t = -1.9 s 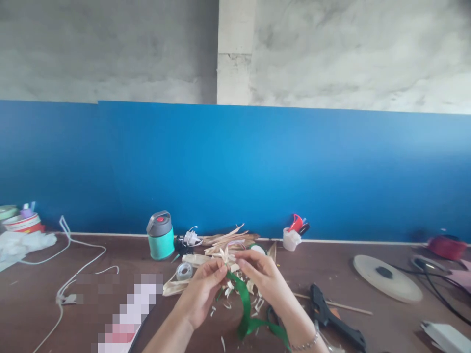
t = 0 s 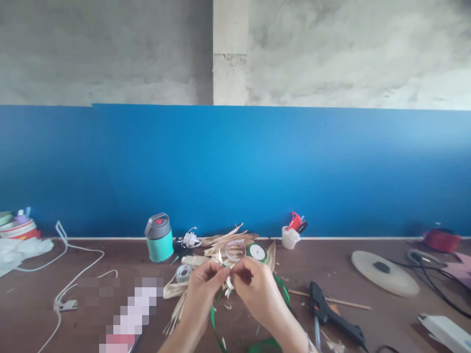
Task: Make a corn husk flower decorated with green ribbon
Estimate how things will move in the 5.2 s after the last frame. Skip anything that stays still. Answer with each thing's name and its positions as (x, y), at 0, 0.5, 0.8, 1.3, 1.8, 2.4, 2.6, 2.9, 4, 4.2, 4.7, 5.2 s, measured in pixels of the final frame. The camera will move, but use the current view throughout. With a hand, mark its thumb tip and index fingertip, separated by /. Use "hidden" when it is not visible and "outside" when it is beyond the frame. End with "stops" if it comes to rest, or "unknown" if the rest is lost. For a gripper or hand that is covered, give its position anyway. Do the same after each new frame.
corn husk flower: (225, 268) (225, 266) (225, 266) (225, 262) (222, 264) (223, 264) (223, 264) (222, 264) (232, 269) (232, 271) stops
green ribbon: (259, 346) (260, 346) (261, 346) (254, 346) (247, 346) (250, 344) (251, 345) (246, 342) (254, 350) (249, 347) (259, 352) outside
left hand: (230, 266)/(223, 279) (229, 268)/(225, 278) (229, 268)/(227, 279) (229, 266)/(225, 270) (227, 265)/(224, 274) (227, 263)/(224, 277) (227, 263)/(223, 281) (226, 264)/(224, 278) (241, 282)/(238, 289) (237, 285)/(237, 293) (239, 288)/(237, 297) (241, 287)/(237, 298)
right hand: (237, 275)/(235, 283) (237, 275)/(233, 280) (234, 271)/(230, 276) (237, 268)/(232, 273) (236, 269)/(231, 276) (233, 272)/(232, 282) (235, 273)/(234, 280) (235, 273)/(232, 279) (237, 275)/(236, 280) (238, 277)/(237, 284) (238, 281)/(240, 289) (240, 283)/(241, 289)

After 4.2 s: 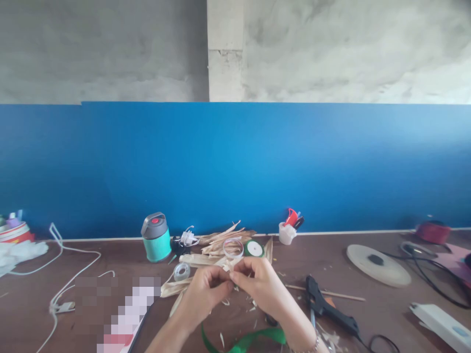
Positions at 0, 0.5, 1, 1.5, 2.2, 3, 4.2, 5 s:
corn husk flower: (228, 268) (230, 269) (230, 271) (230, 271) (223, 266) (220, 261) (218, 260) (216, 259)
green ribbon: (246, 341) (255, 346) (262, 348) (265, 343) (245, 336) (250, 337) (249, 334) (215, 329)
left hand: (233, 282)/(234, 289) (236, 284)/(233, 293) (238, 283)/(234, 294) (240, 288)/(235, 292) (228, 271)/(227, 277) (227, 266)/(225, 268) (226, 266)/(225, 270) (224, 261)/(223, 271)
right hand: (235, 274)/(233, 281) (234, 278)/(237, 286) (237, 280)/(237, 285) (237, 281)/(237, 285) (233, 272)/(229, 280) (235, 266)/(231, 271) stops

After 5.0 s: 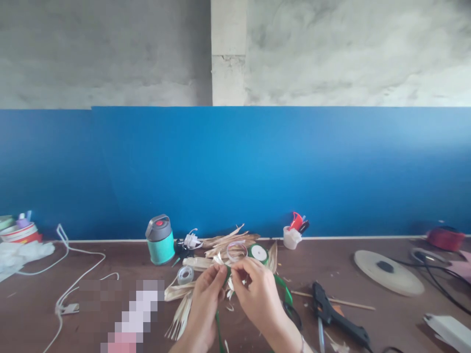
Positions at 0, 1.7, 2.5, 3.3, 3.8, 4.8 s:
corn husk flower: (221, 263) (226, 267) (231, 271) stops
green ribbon: (220, 335) (216, 339) (280, 283) stops
black hot glue gun: (331, 314) (271, 296) (263, 299) stops
left hand: (229, 266)/(228, 275) (230, 268)/(229, 277) (234, 273)/(234, 283) stops
right hand: (237, 270)/(233, 278) (264, 294)/(268, 300) (254, 299)/(255, 308) (253, 298)/(253, 308) (255, 300)/(254, 310) (256, 301)/(258, 312)

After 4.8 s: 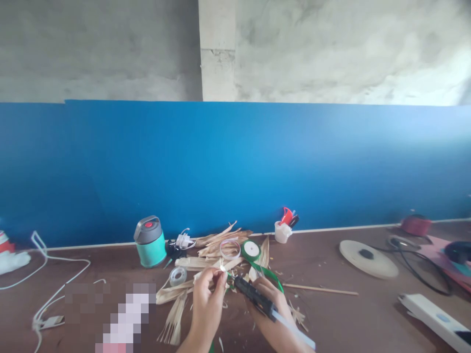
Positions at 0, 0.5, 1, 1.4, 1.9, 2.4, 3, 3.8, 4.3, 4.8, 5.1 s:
corn husk flower: (223, 268) (224, 269) (221, 267) (217, 263) (222, 264) (221, 261) (231, 274) stops
green ribbon: (272, 277) (272, 277) (273, 349) outside (272, 352) (284, 345) (287, 334) (272, 352) (268, 352) (263, 346) (263, 348)
black hot glue gun: (255, 295) (254, 297) (262, 292) (310, 295) stops
left hand: (226, 271)/(227, 279) (225, 274)/(226, 282) (225, 271)/(225, 279) (224, 266)/(223, 274) (227, 270)/(227, 281) (226, 267)/(223, 277) (239, 281)/(237, 290) (230, 294)/(234, 302) (228, 295)/(235, 299) (223, 301)/(231, 297) (230, 302)/(233, 300)
right hand: (249, 296)/(251, 307) (253, 301)/(252, 309) (272, 301)/(264, 294) (321, 302)/(302, 284) (267, 288)/(252, 276) (255, 297)/(253, 309) (236, 279)/(237, 283) (244, 292)/(248, 299) (242, 292)/(238, 298) (242, 288)/(239, 292) (242, 289)/(241, 294)

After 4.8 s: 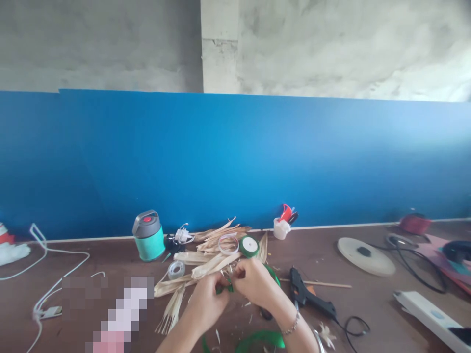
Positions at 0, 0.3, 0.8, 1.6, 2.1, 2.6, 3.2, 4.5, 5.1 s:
green ribbon: (259, 338) (259, 341) (247, 333) (247, 332) (256, 339) (258, 340) (254, 336) (249, 328) (253, 327)
left hand: (220, 295)/(229, 291) (227, 296)/(230, 295) (231, 296)/(228, 290) (229, 289)/(230, 294) (226, 287)/(228, 298) (235, 296)/(235, 296) (231, 291)/(233, 295) (234, 284)/(231, 293) (236, 277)/(232, 289)
right hand: (239, 282)/(237, 287) (240, 284)/(239, 289) (238, 280)/(236, 287) (236, 283)/(233, 285) (236, 288)/(236, 286) (236, 285)/(236, 285) (234, 283)/(235, 285) (233, 279)/(237, 281) (230, 275)/(231, 278)

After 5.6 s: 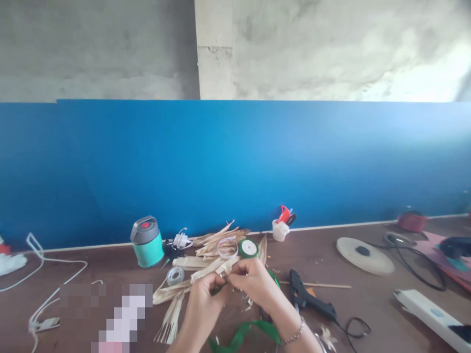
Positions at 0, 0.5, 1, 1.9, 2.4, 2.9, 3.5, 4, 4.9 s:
corn husk flower: (227, 272) (225, 270) (220, 265) (217, 266) (212, 263) (216, 265) stops
green ribbon: (246, 329) (246, 326) (241, 322) (240, 332) (233, 318) (230, 310) (236, 307) (238, 317) (239, 323)
left hand: (233, 284)/(228, 294) (229, 285)/(228, 293) (225, 273)/(224, 279) (222, 269)/(220, 280) (220, 266)/(221, 272) (221, 269)/(223, 275) (222, 268)/(221, 274) (222, 267)/(221, 276) (223, 271)/(221, 281)
right hand: (233, 280)/(231, 286) (232, 281)/(229, 285) (229, 278)/(222, 273) (234, 272)/(222, 274) (228, 275)/(221, 273) (230, 272)/(226, 280) (227, 274)/(225, 277) (230, 273)/(227, 277) (230, 272)/(224, 280)

